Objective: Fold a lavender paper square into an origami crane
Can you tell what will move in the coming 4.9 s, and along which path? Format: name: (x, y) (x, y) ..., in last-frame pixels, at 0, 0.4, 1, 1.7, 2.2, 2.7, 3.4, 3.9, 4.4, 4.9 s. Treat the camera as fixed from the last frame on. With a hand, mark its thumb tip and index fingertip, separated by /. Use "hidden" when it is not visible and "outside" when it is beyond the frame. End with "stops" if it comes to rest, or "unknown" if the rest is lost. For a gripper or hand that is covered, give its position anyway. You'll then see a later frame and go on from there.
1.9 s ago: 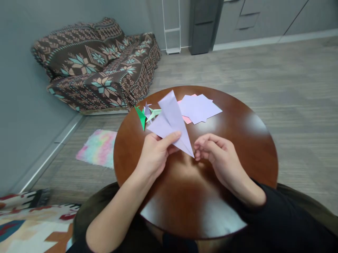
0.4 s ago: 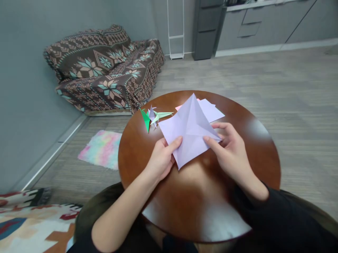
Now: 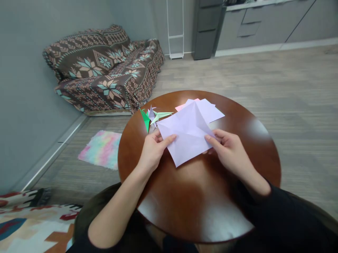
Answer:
creased lavender origami paper: (187, 134) (184, 135) (181, 138) (184, 141) (183, 141) (187, 138) stops
left hand: (178, 137)/(174, 132) (184, 143)/(180, 132) (188, 151)/(183, 134) (190, 150)/(188, 139) (185, 145)/(182, 132) (183, 144)/(168, 121) (178, 143)/(174, 134) (177, 141)/(173, 136) (176, 139)/(171, 135) (177, 139)/(174, 138)
right hand: (204, 136)/(203, 141) (200, 141)/(197, 129) (192, 158)/(192, 132) (195, 150)/(197, 140) (197, 150)/(196, 134) (200, 144)/(199, 134) (202, 142)/(203, 134) (201, 143)/(203, 135) (202, 152)/(200, 135) (204, 141)/(205, 140)

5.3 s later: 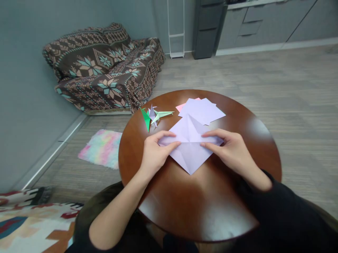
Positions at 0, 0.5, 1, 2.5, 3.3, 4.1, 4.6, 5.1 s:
creased lavender origami paper: (190, 143) (188, 145) (185, 147) (188, 142) (184, 140) (183, 142) (182, 142) (182, 144)
left hand: (182, 142)/(176, 138) (176, 143)/(177, 138) (177, 147)/(178, 142) (184, 146)/(180, 135) (180, 142)/(174, 133) (183, 140)/(178, 131) (179, 137)/(178, 130) (179, 137)/(176, 131)
right hand: (201, 144)/(202, 139) (199, 145)/(199, 137) (196, 159)/(190, 138) (195, 152)/(196, 135) (195, 149)/(192, 135) (199, 143)/(196, 134) (196, 148)/(193, 138) (195, 147)/(200, 141)

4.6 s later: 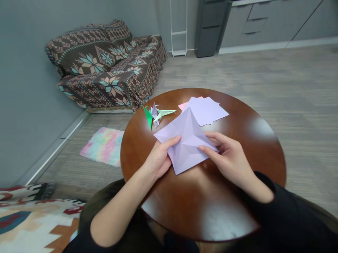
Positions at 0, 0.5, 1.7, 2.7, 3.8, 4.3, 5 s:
creased lavender origami paper: (185, 141) (185, 143) (182, 144) (198, 183) (191, 152) (191, 142) (188, 141)
left hand: (182, 136)/(181, 129) (182, 136)/(179, 130) (180, 137)/(181, 132) (204, 157)/(208, 159) (174, 128)/(175, 124) (186, 139)/(191, 134) (184, 138)/(186, 132)
right hand: (199, 147)/(196, 137) (199, 146)/(204, 140) (197, 153)/(196, 142) (192, 150)/(204, 156) (201, 144)/(202, 147) (204, 142)/(203, 144) (201, 144)/(203, 135)

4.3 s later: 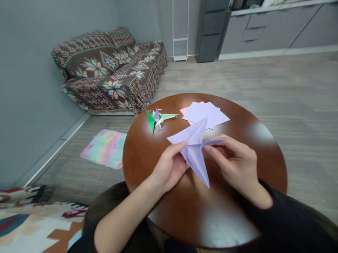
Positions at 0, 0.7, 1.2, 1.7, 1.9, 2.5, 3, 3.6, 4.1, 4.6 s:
creased lavender origami paper: (194, 146) (191, 145) (188, 143) (183, 141) (178, 139) (191, 139) (191, 142) (194, 147) (196, 148) (196, 151)
left hand: (189, 143)/(194, 138) (187, 142)/(188, 137) (186, 142)/(181, 132) (184, 141)/(176, 131) (182, 139)/(176, 133) (191, 148)/(181, 126) (185, 148)/(178, 124) (191, 152)/(193, 141) (190, 152)/(197, 135) (190, 150)/(195, 141)
right hand: (206, 146)/(205, 149) (203, 148)/(205, 140) (200, 155)/(205, 135) (199, 159)/(198, 148) (194, 166)/(190, 151) (203, 147)/(202, 142) (201, 150)/(200, 143) (203, 150)/(198, 152) (201, 152)/(195, 153) (200, 155)/(193, 151)

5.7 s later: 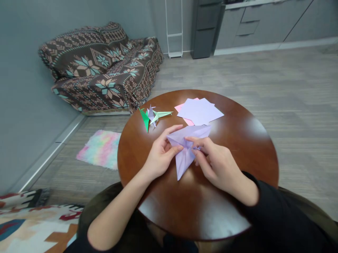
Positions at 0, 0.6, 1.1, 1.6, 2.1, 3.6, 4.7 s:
left hand: (186, 147)/(182, 130) (185, 147)/(184, 147) (183, 148)/(184, 148) (183, 150)/(188, 137) (181, 148)/(187, 150) (174, 138)/(181, 123) (176, 136)/(187, 136)
right hand: (195, 153)/(192, 151) (196, 153)/(194, 152) (195, 153)/(192, 152) (194, 153)/(192, 154) (192, 152)/(186, 152) (199, 137)/(202, 140) (195, 147)/(192, 157)

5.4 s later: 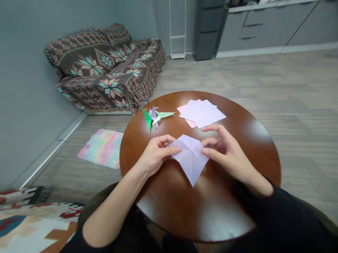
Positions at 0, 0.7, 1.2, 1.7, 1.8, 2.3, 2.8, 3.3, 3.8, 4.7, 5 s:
creased lavender origami paper: (191, 156) (188, 158) (188, 157) (194, 152) (194, 153) (196, 153) (193, 153) (188, 153) (188, 153) (191, 157) (189, 144)
left hand: (184, 149)/(178, 148) (185, 150)/(179, 149) (183, 145)/(183, 144) (186, 141)/(192, 146) (188, 142)/(196, 147) (191, 149)/(190, 151) (188, 150)/(187, 142) (186, 152)/(189, 146) (186, 154)/(179, 139) (186, 149)/(185, 154) (185, 148)/(182, 152)
right hand: (200, 149)/(203, 133) (195, 151)/(201, 140) (193, 156)/(198, 153) (200, 145)/(202, 140) (199, 144)/(199, 139) (199, 141)/(198, 145) (190, 144)/(192, 145) (184, 140)/(190, 143) (182, 152)/(187, 146) (190, 147)/(192, 154) (195, 151)/(197, 150)

